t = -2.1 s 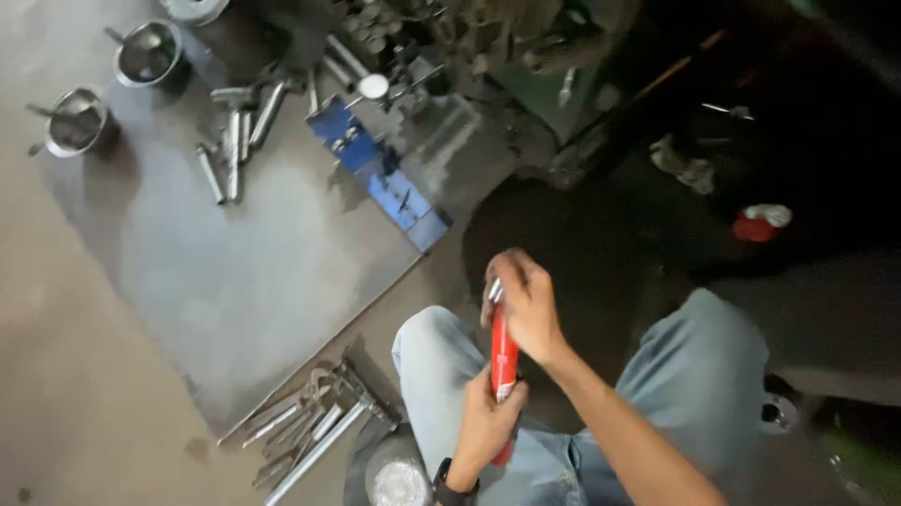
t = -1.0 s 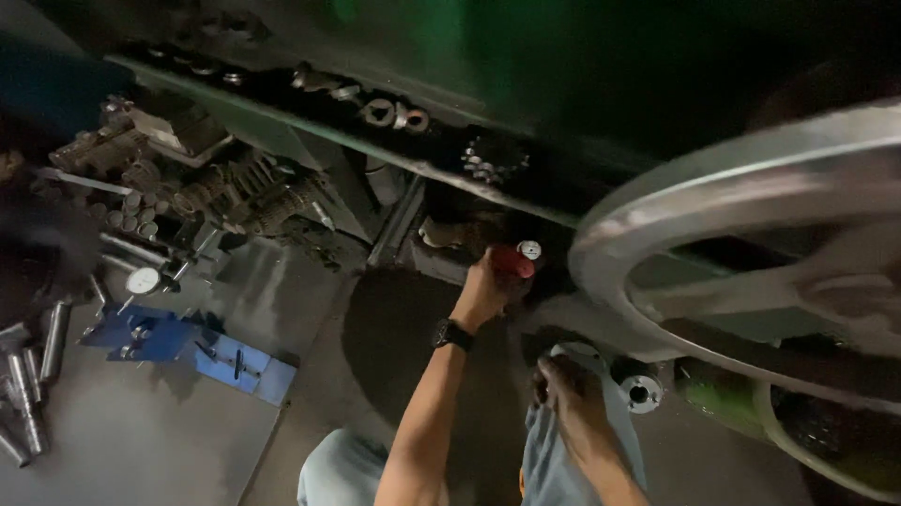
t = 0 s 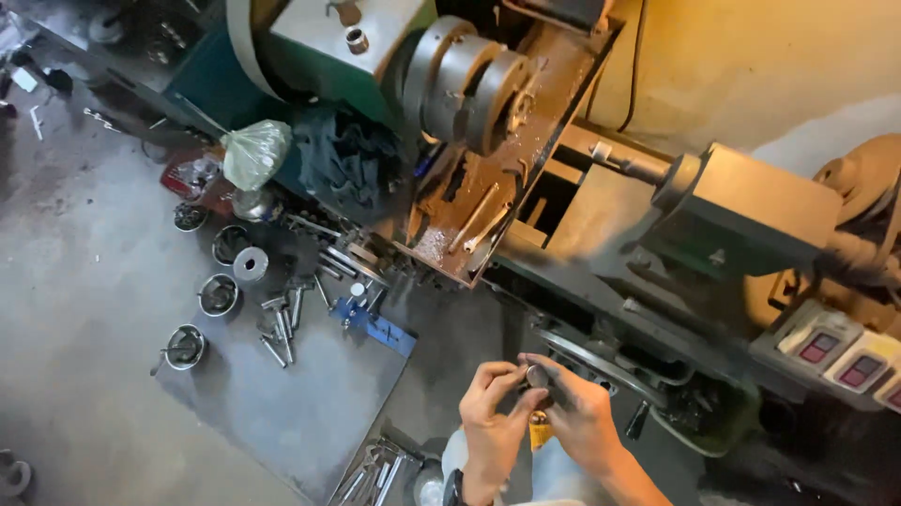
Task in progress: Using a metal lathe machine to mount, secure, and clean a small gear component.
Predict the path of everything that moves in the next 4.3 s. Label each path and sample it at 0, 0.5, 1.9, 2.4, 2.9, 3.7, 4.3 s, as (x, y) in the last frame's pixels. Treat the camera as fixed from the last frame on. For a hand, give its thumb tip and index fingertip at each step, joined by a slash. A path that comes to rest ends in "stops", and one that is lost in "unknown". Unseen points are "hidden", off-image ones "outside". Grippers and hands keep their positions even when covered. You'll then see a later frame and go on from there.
short steel mandrel pin: (536, 377) (529, 283) (594, 209) (587, 167) (587, 160) stops
small steel gear: (358, 41) (358, 41) (579, 204) (576, 161) (583, 152) (583, 142) (583, 142)
round steel chuck: (467, 87) (467, 87) (576, 99) (545, 122) (542, 121) (519, 140) (518, 141)
left hand: (543, 395)/(528, 373) (369, 149)/(367, 140) (543, 70)/(536, 49) (517, 90)/(520, 78) (515, 82)/(525, 70) (508, 99)/(499, 60) (509, 99)/(501, 58)
right hand: (535, 405)/(528, 361) (524, 301)/(530, 272) (591, 203)/(595, 191) (598, 165)/(599, 152) (597, 155)/(600, 139) (630, 83)/(581, 103) (632, 72)/(563, 98)

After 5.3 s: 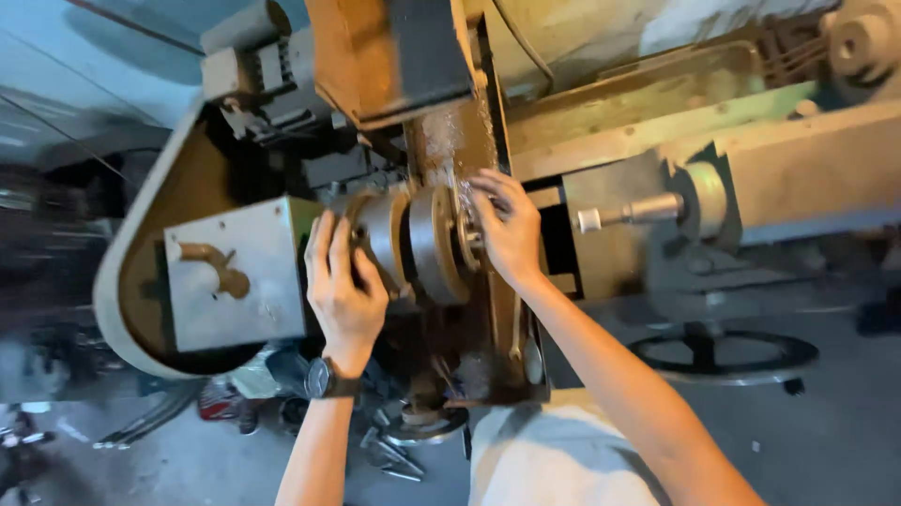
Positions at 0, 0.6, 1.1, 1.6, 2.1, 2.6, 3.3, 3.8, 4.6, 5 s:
short steel mandrel pin: (476, 238) (476, 238) (476, 238) (476, 238) hidden hidden (340, 362) (236, 339) hidden hidden
round steel chuck: (408, 246) (376, 266) (393, 272) (359, 288) stops
long bent metal wrench: (512, 310) (512, 310) (510, 303) (447, 415) (443, 350) (446, 347) (511, 350) (466, 339) stops
curved grey-green chuck guard: (390, 59) (390, 59) (390, 59) (390, 59) (390, 59) (390, 59) (390, 59) (390, 59) outside (227, 102)
left hand: (357, 248)/(350, 220) (329, 253)/(316, 234) (337, 252)/(320, 223) (441, 269)/(447, 251) (491, 233)/(491, 228) (492, 232)/(488, 223) (358, 365)/(339, 340) (250, 336)/(199, 303) outside (151, 81)/outside
right hand: (474, 195)/(470, 184) (498, 365)/(515, 334) (528, 347)/(542, 332) (486, 470)/(458, 446) (452, 374)/(451, 361) (448, 367)/(443, 372) (522, 392)/(529, 390) (446, 398)/(441, 378) (502, 410)/(502, 396) (497, 428)/(493, 418)

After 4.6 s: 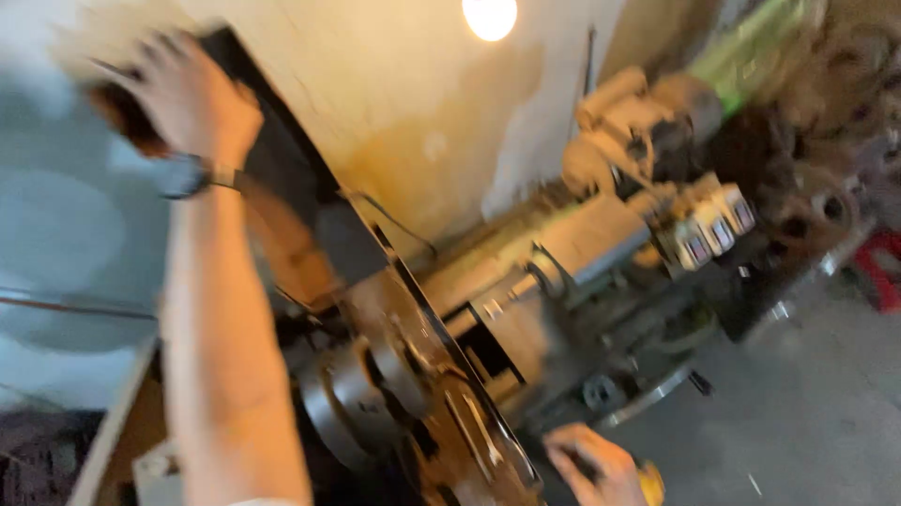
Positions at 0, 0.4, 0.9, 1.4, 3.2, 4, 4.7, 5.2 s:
curved grey-green chuck guard: (253, 169) (281, 263) (331, 431) (390, 390) stops
large spoked handwheel with crank: (648, 391) (648, 391) (648, 391) (648, 391) (669, 415) (650, 388) (650, 388) (610, 392)
grinding spindle carriage with motor and switches: (591, 239) (591, 239) (591, 239) (591, 239) (479, 325) (478, 294) stops
left hand: (233, 84)/(170, 33) (239, 256)/(192, 249) outside outside/(581, 491) (704, 435)/(675, 402) (607, 297)/(587, 276) (615, 294)/(592, 272) (618, 293)/(595, 271)
right hand: (558, 461)/(551, 449) (561, 469)/(552, 461) (589, 482)/(581, 480) (698, 395)/(695, 379) (715, 416)/(716, 409) (628, 280)/(648, 239) (689, 248)/(684, 249) (678, 371)/(678, 373)

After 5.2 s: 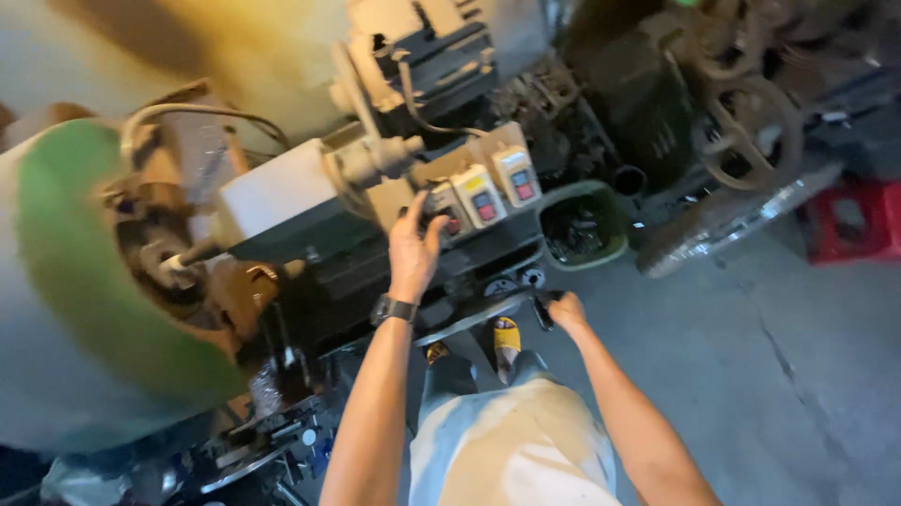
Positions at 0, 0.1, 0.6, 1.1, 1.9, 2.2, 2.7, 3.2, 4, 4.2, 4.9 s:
large spoked handwheel with crank: (479, 313) (474, 314) (490, 319) (496, 317) (487, 319) (499, 318) (492, 308) (489, 315) (502, 312) (496, 312) (490, 314)
grinding spindle carriage with motor and switches: (279, 197) (276, 198) (297, 200) (293, 208) (294, 204) (294, 206) (281, 203) (294, 204) (298, 202) (285, 202) (294, 193)
left hand: (447, 221)/(427, 193) (447, 220)/(427, 192) (461, 224)/(439, 196) (458, 229)/(438, 200) (466, 226)/(447, 193) (465, 228)/(442, 199) (456, 220)/(436, 190) (463, 223)/(442, 190) (463, 224)/(441, 196) (462, 222)/(441, 195) (478, 216)/(460, 190)
right hand: (548, 303)/(552, 304) (542, 302)/(547, 304) (550, 318)/(549, 319) (440, 361)/(442, 356) (549, 315)/(552, 317) (495, 352)/(496, 346) (446, 357)/(454, 357) (549, 309)/(551, 310) (451, 357)/(451, 362) (501, 352)/(510, 348) (557, 330)/(555, 331)

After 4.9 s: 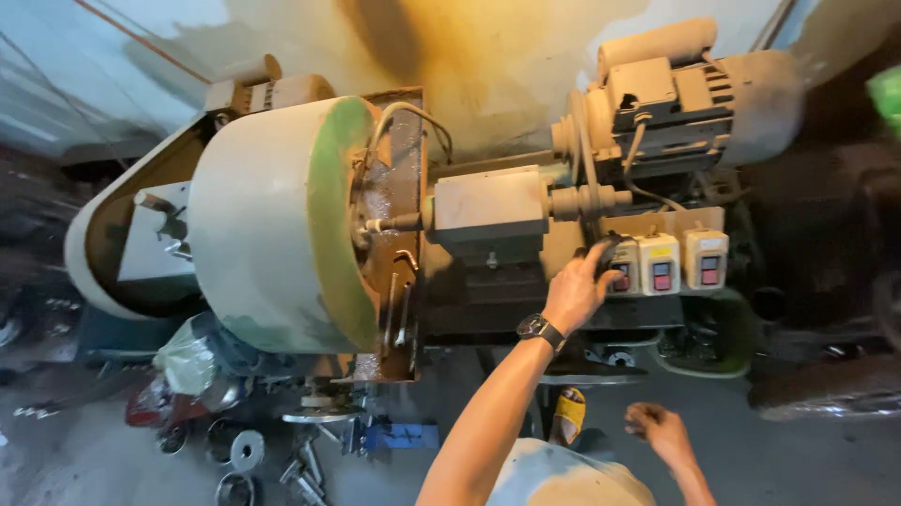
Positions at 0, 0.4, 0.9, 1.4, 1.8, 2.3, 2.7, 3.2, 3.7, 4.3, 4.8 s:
curved grey-green chuck guard: (282, 228) (282, 228) (282, 228) (282, 228) (282, 228) (282, 228) (282, 228) (282, 228) (234, 256) outside outside
large spoked handwheel with crank: (584, 374) (584, 374) (584, 374) (584, 374) (559, 383) (556, 397) (562, 385) (554, 396) stops
grinding spindle carriage with motor and switches: (490, 205) (490, 205) (490, 205) (490, 205) (406, 231) (411, 245) (415, 228) (521, 212) stops
left hand: (615, 275)/(605, 243) (600, 282)/(597, 247) (589, 319)/(602, 277) (595, 328)/(596, 281) (592, 337)/(594, 297) (599, 339)/(609, 300) (558, 375)/(566, 343) (484, 431)/(487, 404) (281, 374)/(211, 361) outside outside
right hand: (635, 410)/(631, 410) (679, 346)/(684, 325) (631, 324)/(638, 281) (648, 317)/(648, 283) (590, 395)/(588, 394) (562, 466)/(556, 469) (552, 414)/(563, 409) (610, 461)/(610, 462) (357, 476)/(351, 465) (329, 383)/(324, 374) (388, 394)/(390, 389)

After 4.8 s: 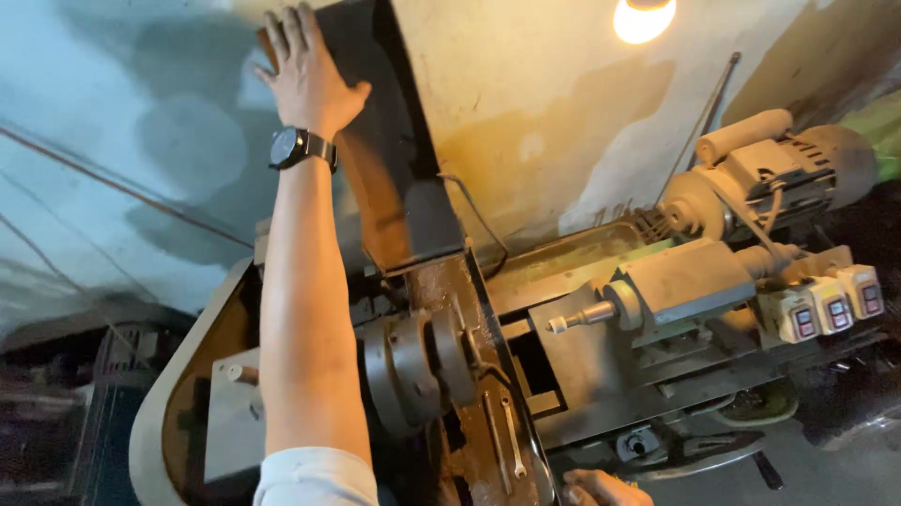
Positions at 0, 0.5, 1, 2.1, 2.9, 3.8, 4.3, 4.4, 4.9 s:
short steel mandrel pin: (346, 410) (346, 410) (501, 442) (499, 362) (494, 355) stops
round steel chuck: (415, 368) (415, 368) (415, 368) (443, 371) (441, 364) (454, 357) (451, 359) (448, 361) (426, 368)
curved grey-green chuck guard: (369, 134) (444, 216) stops
left hand: (358, 87)/(302, 10) (347, 407)/(308, 392) (496, 474)/(493, 417) (392, 375)/(379, 361) (394, 371)/(381, 359) (408, 392)/(391, 364) (404, 392)/(386, 365) (402, 389)/(388, 363) (387, 365)/(359, 346)
right hand: (572, 488)/(569, 482) (562, 495)/(556, 479) (528, 476)/(512, 420) (494, 380)/(492, 366) (488, 373)/(481, 358) (481, 305)/(446, 338) (477, 308)/(442, 344) (464, 310)/(446, 341) (534, 453)/(533, 424)

